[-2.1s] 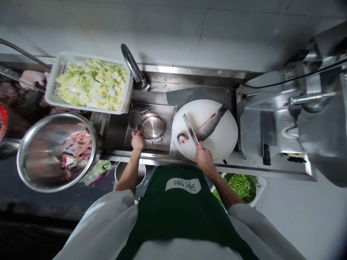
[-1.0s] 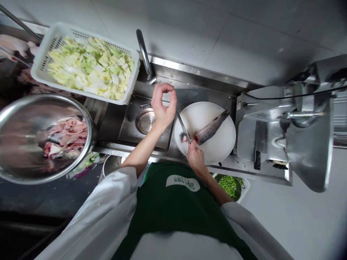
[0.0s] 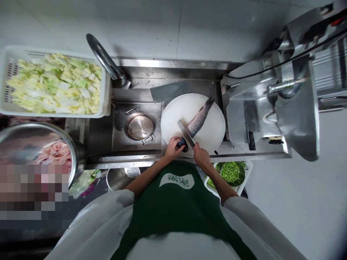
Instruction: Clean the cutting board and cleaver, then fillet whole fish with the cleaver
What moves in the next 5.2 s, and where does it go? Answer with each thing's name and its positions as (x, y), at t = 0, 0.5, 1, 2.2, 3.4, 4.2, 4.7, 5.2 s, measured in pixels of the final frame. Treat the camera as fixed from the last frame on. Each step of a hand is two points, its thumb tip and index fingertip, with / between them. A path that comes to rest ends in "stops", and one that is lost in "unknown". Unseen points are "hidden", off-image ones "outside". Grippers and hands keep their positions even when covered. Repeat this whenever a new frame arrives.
steel cleaver: (186, 134) (182, 131) (185, 142) (187, 149) (183, 142) (182, 139) (178, 141) (180, 142)
left hand: (184, 146)/(182, 144) (180, 145)/(180, 145) (180, 146)/(179, 145) (178, 146)/(179, 145) (179, 144)/(180, 144) (177, 142)/(178, 140) (171, 141)/(170, 141) (171, 140)/(170, 141)
right hand: (195, 149)/(195, 148) (194, 147)/(194, 145) (199, 155)/(200, 155) (204, 164)/(202, 161) (199, 155)/(197, 152) (190, 148)/(190, 145) (187, 148)/(186, 145) (190, 149)/(192, 148)

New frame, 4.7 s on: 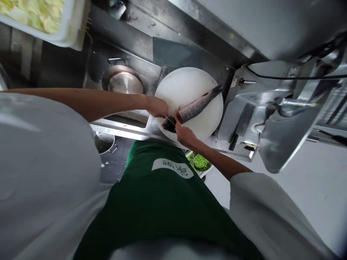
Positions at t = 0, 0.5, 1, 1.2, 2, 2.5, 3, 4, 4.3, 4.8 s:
steel cleaver: (170, 120) (172, 123) (169, 113) (169, 117) (168, 113) (176, 108) (166, 111) (168, 114) stops
left hand: (162, 118)/(160, 118) (162, 116)/(161, 117) (174, 135)/(174, 132) (173, 133)/(174, 130) (171, 135)/(173, 131) (167, 136)/(169, 135) (166, 136)/(169, 133) (167, 126)/(162, 124) (168, 127)/(163, 128) (165, 129)/(162, 125)
right hand: (178, 131)/(177, 128) (180, 133)/(181, 132) (181, 129)/(180, 128) (186, 137)/(184, 132) (182, 133)/(182, 132) (184, 127)/(182, 128) (178, 132)/(178, 131) (180, 134)/(179, 133) (179, 134)/(178, 134) (177, 134)/(175, 131)

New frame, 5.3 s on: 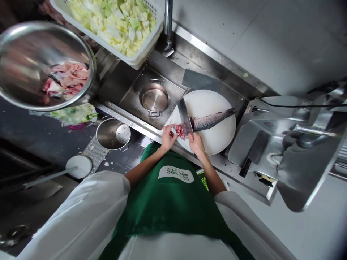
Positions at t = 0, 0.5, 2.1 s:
steel cleaver: (185, 117) (183, 115) (206, 112)
fish head: (182, 131) (180, 130) (189, 125)
left hand: (178, 133)/(175, 125) (177, 133)/(177, 125) (176, 119)/(171, 117)
right hand: (190, 134)/(188, 136) (187, 132)/(185, 135) (204, 133)/(201, 136)

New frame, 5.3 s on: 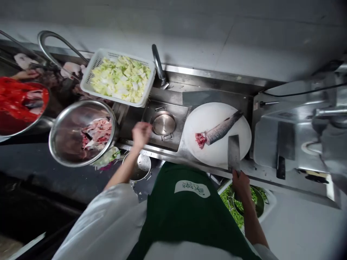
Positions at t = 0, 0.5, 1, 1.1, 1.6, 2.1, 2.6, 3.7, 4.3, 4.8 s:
steel cleaver: (234, 153) (235, 154) (235, 152) (235, 152) (235, 153) (236, 152) (201, 133) (202, 128) (196, 122) (201, 121)
left hand: (151, 127)/(151, 128) (199, 139)/(201, 137) (199, 137)/(201, 136) (197, 136)/(199, 135) (195, 137)/(202, 137) (196, 137)/(194, 137) (187, 139)/(184, 140) (193, 143)/(195, 142) (194, 142)/(195, 140) (191, 141)/(191, 142)
right hand: (234, 171)/(232, 173) (233, 171)/(231, 172) (234, 169)/(231, 170) (234, 169)/(231, 171) (233, 169)/(231, 171) (234, 169)/(232, 171) (205, 152)/(204, 153) (204, 144)/(202, 147) (199, 137)/(198, 141) (201, 137)/(200, 140)

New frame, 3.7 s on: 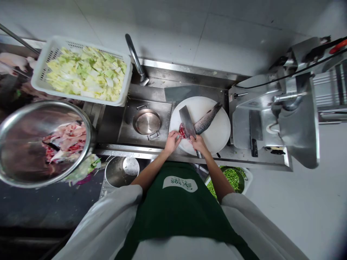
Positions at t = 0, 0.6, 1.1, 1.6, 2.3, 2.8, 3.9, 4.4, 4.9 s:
steel cleaver: (188, 122) (181, 117) (186, 115) (182, 115) (185, 115) (229, 137) (218, 138) (216, 140) (217, 145)
fish head: (183, 131) (183, 131) (189, 129) (189, 129) (189, 129) (190, 135) (97, 138) (15, 161) (39, 149)
red fish gills: hidden hidden (179, 130) (176, 129) (168, 128) hidden hidden hidden hidden
left hand: (181, 137)/(182, 136) (182, 137)/(182, 134) (179, 136)/(179, 136) (174, 133)/(174, 133) (169, 129)/(168, 127) (193, 142)/(191, 131) (96, 130)/(100, 134) (39, 140)/(32, 144) (117, 121)/(118, 121)
right hand: (191, 137)/(189, 140) (186, 131)/(185, 135) (188, 131)/(187, 134) (185, 131)/(185, 132) (188, 128)/(187, 133) (225, 151)/(221, 157) (218, 155)/(221, 151) (214, 157)/(219, 152) (215, 159)/(212, 160)

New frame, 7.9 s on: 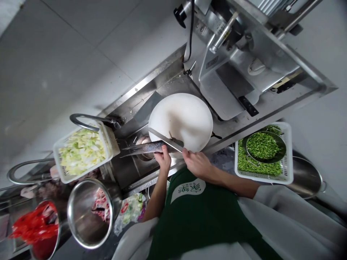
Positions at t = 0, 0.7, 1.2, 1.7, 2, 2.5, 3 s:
steel cleaver: (166, 139) (167, 138) (164, 140) (168, 138) (169, 137) (169, 138) (175, 139)
headless fish body: (150, 148) (165, 153) (164, 155) (166, 157) (166, 156) (169, 161) (166, 157)
left hand: (164, 144)/(163, 143) (171, 151)/(169, 148) (170, 153)/(167, 149) (173, 154)/(171, 150) (175, 154)/(172, 150) (176, 155)/(174, 151) (171, 154)/(168, 150)

